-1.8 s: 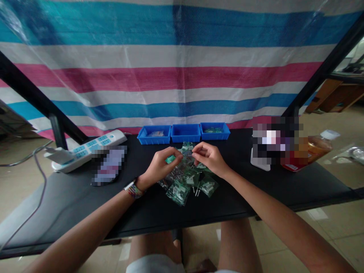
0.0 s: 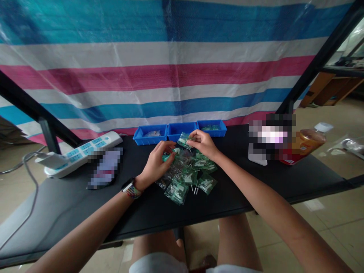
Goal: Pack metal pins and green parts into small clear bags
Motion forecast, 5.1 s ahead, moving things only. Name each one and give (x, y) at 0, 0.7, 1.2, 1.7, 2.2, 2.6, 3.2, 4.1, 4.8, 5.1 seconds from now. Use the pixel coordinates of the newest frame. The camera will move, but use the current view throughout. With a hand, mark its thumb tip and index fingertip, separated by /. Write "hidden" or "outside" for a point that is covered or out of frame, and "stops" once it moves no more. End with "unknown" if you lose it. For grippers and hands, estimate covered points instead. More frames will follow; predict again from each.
small bag of green parts: (184, 140) (177, 148) (178, 148) (176, 147) (210, 130) hidden hidden hidden hidden hidden
clear bag of metal pins: hidden hidden hidden hidden hidden (181, 154) (181, 147) (177, 151) (156, 134) (154, 135)
left hand: (174, 152)/(177, 146) (175, 153)/(174, 148) (174, 151)/(176, 148) (174, 149)/(172, 152) (177, 157)/(180, 155) (177, 157)/(181, 156) (178, 156)/(181, 146) (172, 152)/(178, 146) (155, 136)/(152, 133) (146, 134)/(144, 130)
right hand: (185, 143)/(190, 139) (178, 148)/(182, 148) (184, 141)/(181, 138) (180, 148)/(180, 145) (211, 127)/(211, 126) (188, 155)/(182, 151) (183, 148)/(182, 142) (181, 152)/(181, 150) (181, 166)/(180, 162) (182, 166)/(180, 165)

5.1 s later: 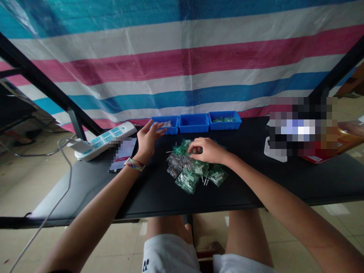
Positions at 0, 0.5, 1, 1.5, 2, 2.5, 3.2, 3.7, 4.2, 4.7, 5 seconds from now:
clear bag of metal pins: hidden (190, 140) (186, 141) (190, 139) (173, 128) (166, 124) (167, 123) hidden hidden hidden hidden
clear bag of metal pins: hidden hidden hidden hidden hidden hidden (190, 139) (189, 139) (187, 139) (163, 122) (165, 125)
left hand: (158, 124)/(156, 120) (183, 142)/(187, 135) (186, 143)/(186, 144) (182, 143)/(190, 139) (175, 131)/(174, 128) (161, 125)/(162, 121) (187, 147)/(189, 145) (182, 144)/(187, 140) (183, 141)/(184, 140) (160, 124)/(157, 119) (162, 127)/(162, 120)
right hand: (192, 156)/(191, 155) (191, 139)/(195, 138) (191, 140)/(188, 140) (191, 139)/(193, 141) (197, 135)/(197, 140) (192, 155)/(188, 148) (189, 139)/(189, 138) (187, 141)/(192, 144) (192, 137)/(192, 144) (196, 144)/(195, 142) (195, 147)/(195, 147)

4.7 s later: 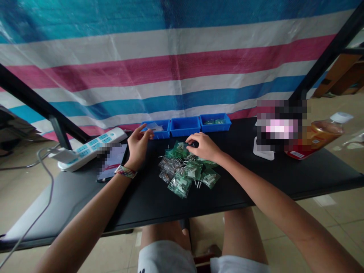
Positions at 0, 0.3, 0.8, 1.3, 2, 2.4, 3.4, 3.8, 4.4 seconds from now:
clear bag of metal pins: hidden hidden hidden (183, 140) (178, 143) (180, 143) (155, 129) stops
left hand: (151, 130)/(148, 124) (153, 132)/(154, 125) (163, 137)/(162, 131) (176, 149)/(182, 144) (173, 148)/(179, 143) (174, 148)/(177, 144) (152, 133)/(153, 126) (173, 147)/(174, 144) (175, 146)/(173, 150)
right hand: (189, 147)/(187, 146) (187, 150)/(187, 151) (189, 145)/(189, 149) (184, 136)/(188, 139) (179, 144)/(183, 145) (184, 138)/(183, 144) (198, 144)/(195, 147) (185, 144)/(184, 144) (182, 148)/(185, 145)

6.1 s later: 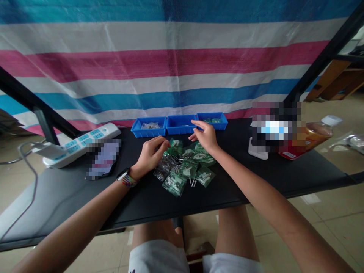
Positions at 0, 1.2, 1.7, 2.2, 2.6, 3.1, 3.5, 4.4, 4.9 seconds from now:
small bag of green parts: (176, 146) (177, 147) (176, 139) (179, 141) (171, 138) (190, 122) (210, 122) hidden hidden
left hand: (169, 141)/(169, 150) (172, 143)/(174, 143) (174, 146)/(172, 131) (170, 145)/(177, 138) (170, 143)/(168, 146) (172, 147)/(174, 144) (175, 155)/(180, 147) (173, 143)/(172, 147) (172, 147)/(175, 144)
right hand: (192, 128)/(190, 124) (176, 150)/(174, 144) (174, 145)/(176, 144) (174, 149)/(177, 146) (178, 139)/(177, 137) (193, 123)/(193, 124) (208, 123)/(209, 121) (172, 146)/(173, 141) (176, 140)/(176, 135)

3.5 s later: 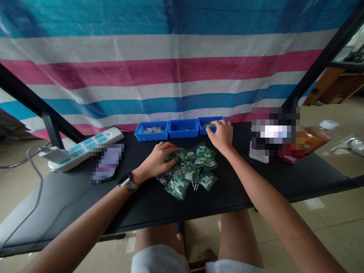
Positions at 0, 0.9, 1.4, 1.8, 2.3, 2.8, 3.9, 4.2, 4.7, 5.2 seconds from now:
small bag of green parts: hidden (176, 147) (181, 144) (176, 143) (219, 115) (212, 125) hidden hidden hidden hidden
small bag of green parts: hidden hidden hidden hidden hidden hidden (181, 153) (174, 142) (179, 148) (175, 144)
left hand: (177, 159)/(182, 151) (175, 147)/(174, 150) (174, 151)/(177, 148) (176, 148)/(171, 150) (175, 149)/(175, 149) (177, 156)/(183, 151) (175, 152)/(179, 148) (174, 147)/(171, 140) (174, 151)/(177, 147) (176, 149)/(170, 141)
right hand: (209, 127)/(210, 125) (175, 150)/(175, 145) (179, 144)/(179, 138) (177, 148)/(177, 145) (213, 120)/(213, 115) (200, 140)/(200, 141) (181, 143)/(180, 144) (179, 145)/(180, 145) (180, 144)/(177, 140) (177, 146)/(179, 144)

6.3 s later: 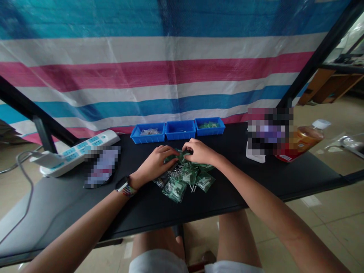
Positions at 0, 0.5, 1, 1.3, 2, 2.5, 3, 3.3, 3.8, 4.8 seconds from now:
small bag of green parts: (183, 155) (183, 157) (180, 154) (179, 151) (173, 152) (169, 153) (173, 152) (170, 149) (204, 126) (208, 125)
left hand: (177, 159)/(180, 157) (178, 159)/(179, 158) (180, 171)/(187, 167) (182, 174)/(189, 170) (178, 163)/(188, 162) (173, 159)/(182, 150) (172, 156)/(176, 152) (168, 151)/(170, 151) (175, 157)/(175, 151) (175, 153)/(171, 153)
right hand: (186, 157)/(183, 153) (185, 159)/(185, 155) (183, 157)/(186, 156) (180, 152)/(184, 151) (177, 152)/(178, 150) (176, 150)/(177, 149) (178, 151)/(175, 146) (175, 152)/(174, 148) (205, 128)/(205, 123) (176, 150)/(177, 147)

